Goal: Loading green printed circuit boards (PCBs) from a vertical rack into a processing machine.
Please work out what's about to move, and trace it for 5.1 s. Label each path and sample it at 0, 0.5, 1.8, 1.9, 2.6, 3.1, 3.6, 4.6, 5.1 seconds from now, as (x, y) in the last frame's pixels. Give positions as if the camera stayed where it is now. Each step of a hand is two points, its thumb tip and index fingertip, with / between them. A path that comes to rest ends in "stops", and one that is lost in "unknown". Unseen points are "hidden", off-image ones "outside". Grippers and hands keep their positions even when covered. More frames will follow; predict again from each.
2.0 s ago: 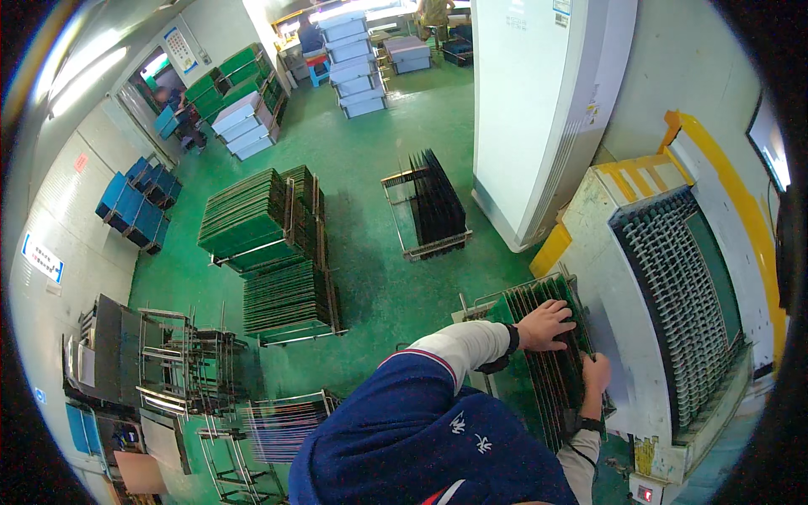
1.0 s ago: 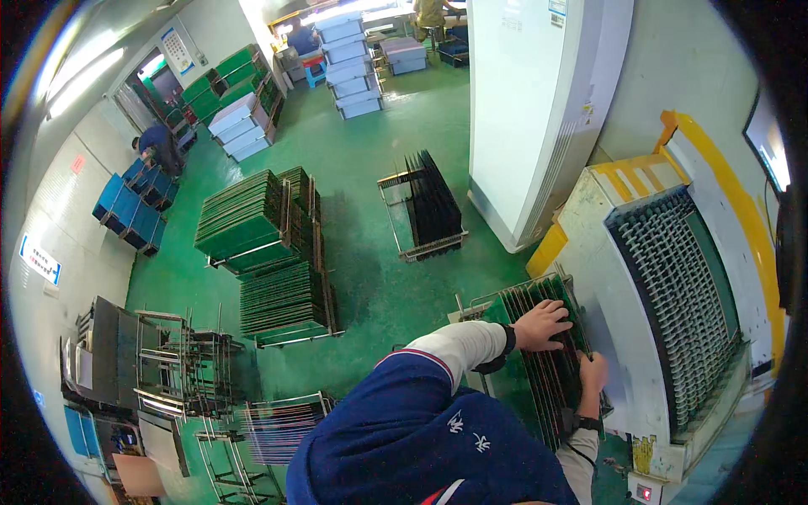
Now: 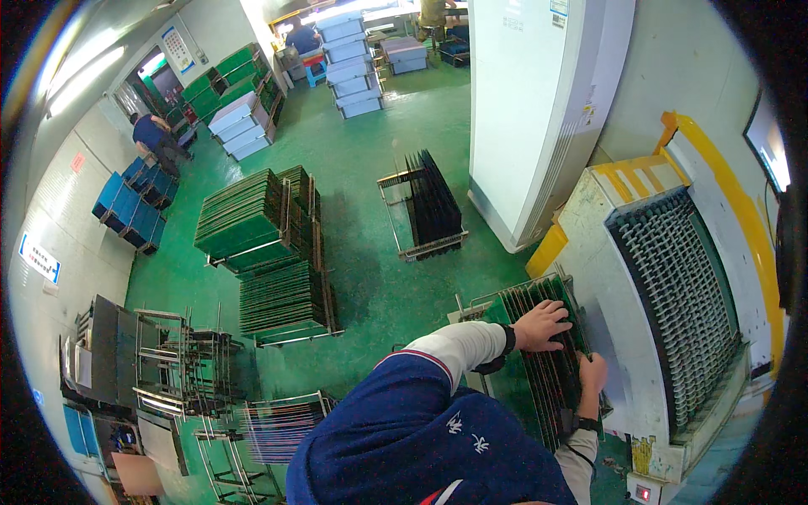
green printed circuit board: (578, 345) (577, 345) (578, 344) (577, 345) (661, 329) (719, 300) (712, 305) (739, 292) (739, 292)
right hand: (580, 354)/(587, 362) (580, 354)/(588, 361) (579, 354)/(587, 362) (580, 354)/(588, 362) (654, 346)/(661, 350) (696, 365)/(695, 361) (687, 344)/(685, 340) (572, 356)/(573, 361) (573, 353)/(575, 361)

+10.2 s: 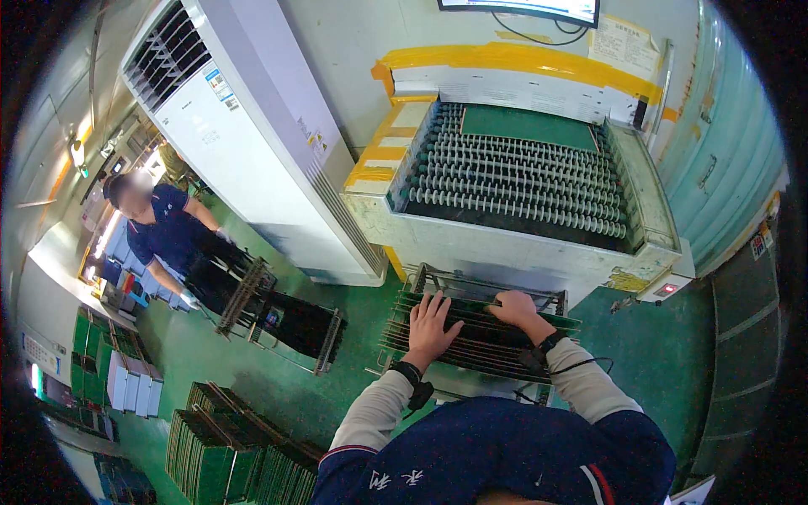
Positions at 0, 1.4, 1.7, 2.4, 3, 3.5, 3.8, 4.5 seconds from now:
green printed circuit board: (486, 307) (484, 307) (484, 307) (487, 304) (454, 320) (484, 220) (527, 162) (528, 170)
right hand: (486, 310)/(499, 306) (486, 310)/(498, 308) (485, 310)/(499, 307) (487, 309)/(499, 306) (497, 299)/(507, 293) (589, 189)/(585, 191) (602, 200)/(595, 194) (546, 198)/(537, 206)

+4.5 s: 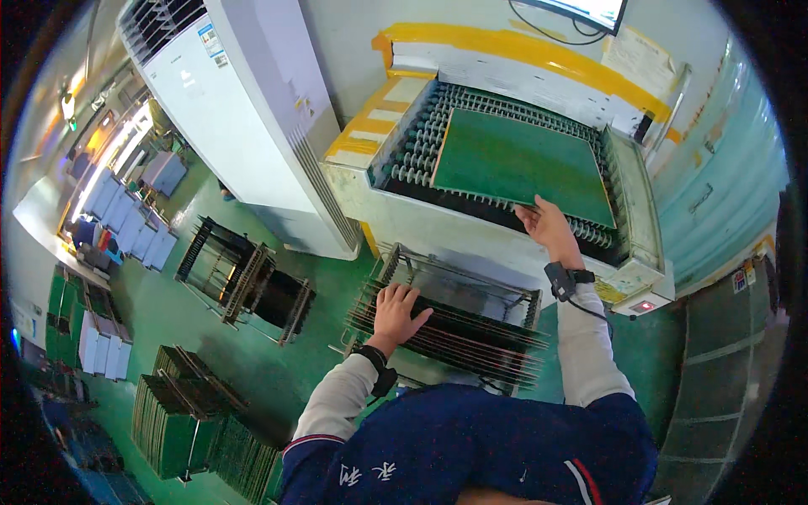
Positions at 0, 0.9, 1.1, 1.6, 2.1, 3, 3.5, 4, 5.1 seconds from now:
green printed circuit board: (524, 164) (503, 148) stops
right hand: (536, 195)/(525, 201) (450, 300)/(462, 302) stops

